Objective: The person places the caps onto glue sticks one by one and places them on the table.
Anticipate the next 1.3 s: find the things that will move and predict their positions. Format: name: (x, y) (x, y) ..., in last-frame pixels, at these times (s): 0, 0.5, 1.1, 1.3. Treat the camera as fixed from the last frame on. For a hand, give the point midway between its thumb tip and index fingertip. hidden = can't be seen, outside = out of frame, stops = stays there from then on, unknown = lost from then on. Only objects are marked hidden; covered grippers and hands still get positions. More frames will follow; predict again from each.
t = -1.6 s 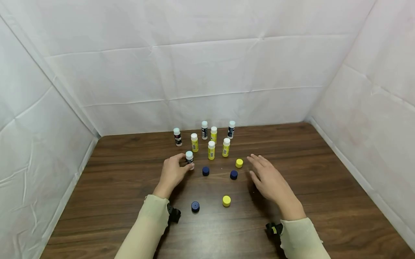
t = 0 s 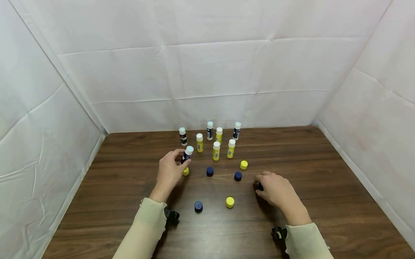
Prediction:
dark blue cap: (259, 187) (259, 186) (243, 162) (237, 158)
right hand: (255, 185) (259, 185) (241, 163) (234, 158)

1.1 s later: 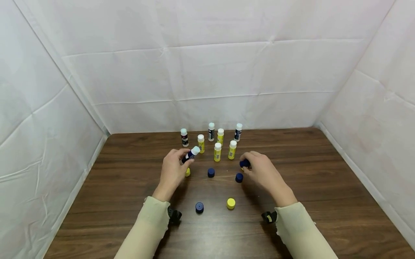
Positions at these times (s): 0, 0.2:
right hand: (242, 164) (235, 159)

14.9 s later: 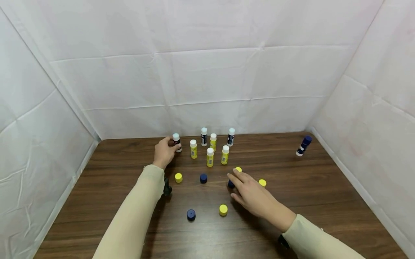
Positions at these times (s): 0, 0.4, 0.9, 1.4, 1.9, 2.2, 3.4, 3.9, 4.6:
dark blue glue stick: (177, 142) (179, 141) (178, 142) (178, 145) (178, 149) (181, 152) (190, 166) (195, 171) (197, 174)
dark blue cap: (231, 183) (231, 183) (230, 185) (229, 186) (230, 186) (229, 187) (226, 180) (221, 177) (217, 174)
left hand: (182, 141) (183, 140) (182, 140) (182, 143) (182, 148) (185, 152) (194, 165) (198, 169) (200, 173)
right hand: (231, 182) (229, 182) (228, 182) (228, 184) (230, 185) (230, 185) (226, 178) (221, 175) (217, 171)

